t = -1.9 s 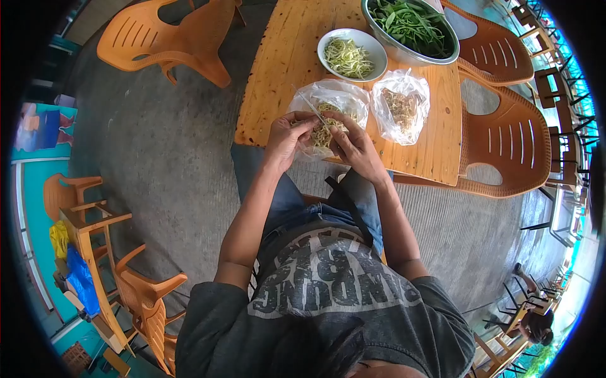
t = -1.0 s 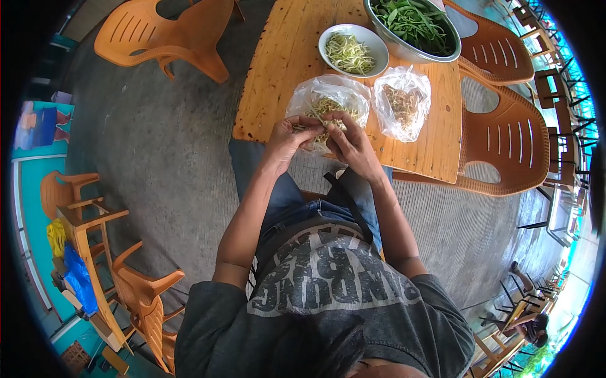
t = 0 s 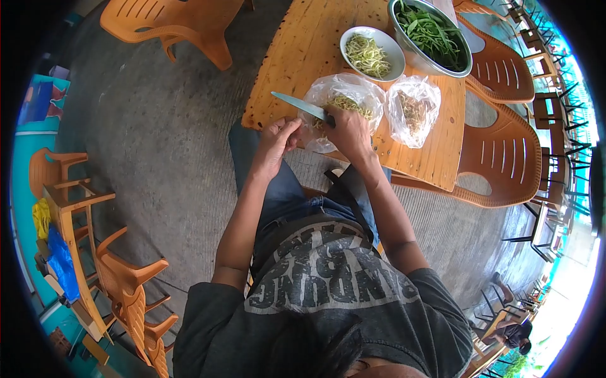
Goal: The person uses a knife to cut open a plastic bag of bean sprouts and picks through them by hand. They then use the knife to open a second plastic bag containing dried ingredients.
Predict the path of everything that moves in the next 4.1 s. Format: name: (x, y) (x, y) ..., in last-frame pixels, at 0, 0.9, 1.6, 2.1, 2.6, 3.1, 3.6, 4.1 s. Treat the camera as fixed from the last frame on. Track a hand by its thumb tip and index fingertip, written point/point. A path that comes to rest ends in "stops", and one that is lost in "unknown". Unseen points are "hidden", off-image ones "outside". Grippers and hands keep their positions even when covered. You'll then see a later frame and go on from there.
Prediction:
kitchen knife with black handle: (317, 112) (365, 110) (346, 111) (361, 109) (325, 113) (320, 103) (357, 106) (355, 124)
small handful of bean sprouts: (289, 133) (334, 118) (341, 118) (322, 117) (281, 135) (285, 141) (314, 127) (331, 124)
left hand: (298, 120)/(300, 128) (339, 115)/(343, 116) (336, 102)/(340, 105) (321, 104)/(323, 106) (271, 122)/(279, 128) (282, 124)/(293, 128) (332, 119)/(334, 118) (338, 113)/(340, 121)
right hand: (325, 124)/(326, 112) (359, 108)/(344, 103) (352, 123)/(348, 107) (362, 117)/(354, 115) (329, 126)/(335, 121) (321, 119)/(327, 114) (337, 125)/(340, 122) (365, 122)/(348, 110)

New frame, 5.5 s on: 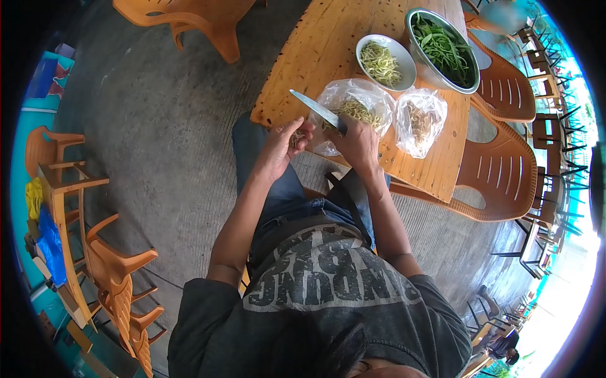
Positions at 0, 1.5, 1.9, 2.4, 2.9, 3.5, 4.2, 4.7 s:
kitchen knife with black handle: (327, 115) (391, 107) (383, 106) (375, 119) (365, 133) (373, 114) (348, 111) (367, 110)
small handful of bean sprouts: (296, 138) (337, 110) (338, 106) (331, 115) (333, 123) (328, 123) (307, 129) (330, 122)
left hand: (301, 120)/(311, 129) (352, 113)/(353, 112) (352, 110)/(353, 107) (350, 115)/(349, 112) (352, 120)/(350, 116) (329, 120)/(331, 120) (322, 129)/(326, 125) (352, 121)/(350, 122)
right hand: (330, 132)/(339, 125) (375, 119)/(370, 110) (367, 117)/(364, 113) (381, 122)/(369, 112) (372, 134)/(360, 122) (376, 122)/(368, 120) (344, 124)/(354, 127) (360, 126)/(366, 120)

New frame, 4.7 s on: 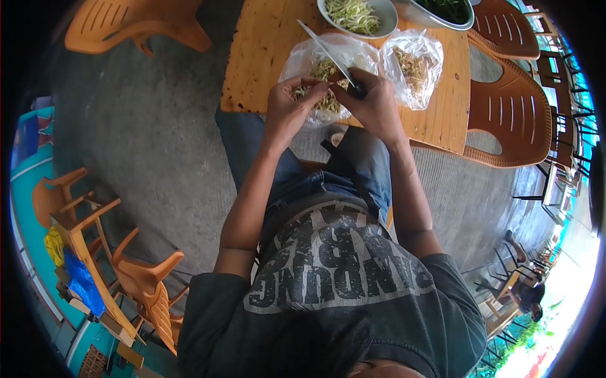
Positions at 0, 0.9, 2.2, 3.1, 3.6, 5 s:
kitchen knife with black handle: (341, 68) (338, 86) (344, 69) (360, 68) (359, 68) (381, 67)
small handful of bean sprouts: (301, 92) (312, 89) (302, 104) (308, 92) (294, 82) (357, 52)
left hand: (326, 85)/(326, 86) (323, 81)/(327, 81) (307, 94)/(316, 89) (331, 80)/(334, 79) (310, 74)/(312, 77) (389, 57)/(390, 57)
right hand: (337, 89)/(343, 80) (350, 92)/(333, 80) (350, 88)/(361, 87) (345, 79)/(346, 82) (346, 83)/(346, 82) (358, 83)/(359, 83)

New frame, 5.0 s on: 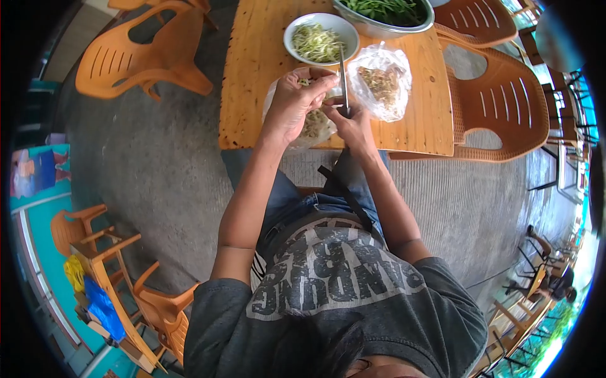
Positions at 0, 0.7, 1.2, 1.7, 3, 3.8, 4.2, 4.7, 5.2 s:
kitchen knife with black handle: (344, 89) (376, 110) (410, 107) (396, 95) (398, 80) (323, 96) (329, 93) (346, 87) (329, 102)
small handful of bean sprouts: (306, 83) hidden hidden hidden (283, 148) (321, 139) (311, 141) (285, 126) (297, 129)
left hand: (333, 79)/(336, 79) (380, 76)/(368, 71) (379, 89)/(378, 95) (373, 88)/(374, 90) (288, 139)/(295, 136) (328, 138)/(332, 126) (322, 138)/(332, 132) (300, 117)/(307, 113) (294, 114)/(301, 113)
right hand: (325, 108)/(327, 108) (365, 108)/(354, 104) (397, 101)/(387, 96) (397, 96)/(389, 85) (390, 92)/(393, 91) (335, 113)/(338, 99) (337, 107)/(343, 101) (331, 99)/(325, 94) (312, 118)/(308, 107)

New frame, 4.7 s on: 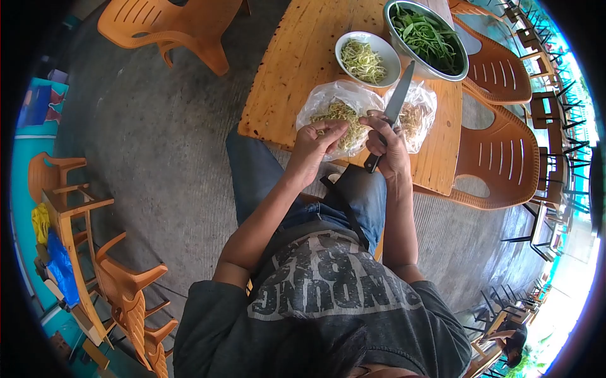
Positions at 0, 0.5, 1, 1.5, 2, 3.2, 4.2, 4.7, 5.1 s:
kitchen knife with black handle: (391, 113) (372, 122) (352, 131) (351, 131) (429, 112) (360, 105) (358, 137) (369, 126) (332, 119)
small handful of bean sprouts: (324, 131) (334, 138) (322, 131) (324, 128) (294, 134) (289, 134) (322, 127) (319, 155) (288, 154)
left hand: (343, 127)/(347, 125) (337, 123)/(342, 123) (338, 127)/(340, 126) (340, 131)/(343, 129) (292, 125)/(300, 126) (308, 126)/(312, 131) (345, 127)/(345, 126) (342, 159)/(345, 157) (290, 143)/(299, 146)
right hand: (375, 120)/(369, 113) (354, 132)/(349, 120) (361, 136)/(348, 121) (358, 138)/(351, 125) (419, 126)/(423, 122) (343, 112)/(342, 117) (363, 137)/(352, 123) (368, 128)/(360, 132) (336, 134)/(343, 127)

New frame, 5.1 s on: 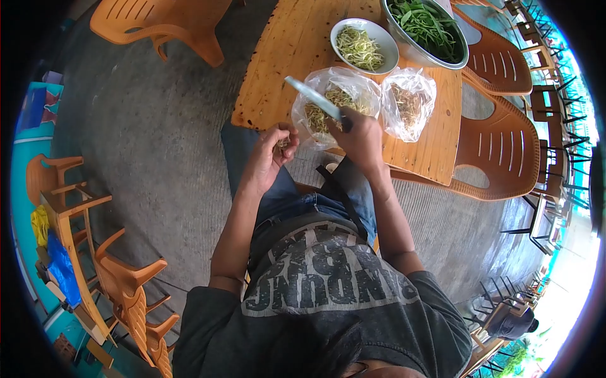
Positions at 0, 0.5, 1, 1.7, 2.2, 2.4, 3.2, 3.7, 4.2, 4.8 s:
kitchen knife with black handle: (328, 107) (351, 105) (372, 98) (373, 96) (379, 101) (379, 102) (358, 103) (375, 102) (370, 105) (351, 119)
small handful of bean sprouts: (282, 144) (292, 135) (308, 113) (320, 109) (308, 109) (320, 111) (318, 105) (328, 113) (316, 106) (314, 106)
left hand: (284, 132)/(293, 135) (294, 119)/(303, 128) (327, 108)/(330, 110) (337, 103)/(340, 109) (332, 103)/(333, 106) (343, 110)/(341, 106) (341, 101)/(341, 103) (339, 102)/(342, 107) (337, 102)/(338, 106) (334, 105)/(335, 110)
right hand: (332, 122)/(339, 115) (338, 115)/(340, 109) (350, 104)/(348, 106) (353, 104)/(345, 103) (363, 107)/(355, 107) (363, 105)/(353, 106) (360, 110)/(352, 105) (353, 114)/(354, 111) (360, 114)/(359, 99) (364, 117)/(346, 111)

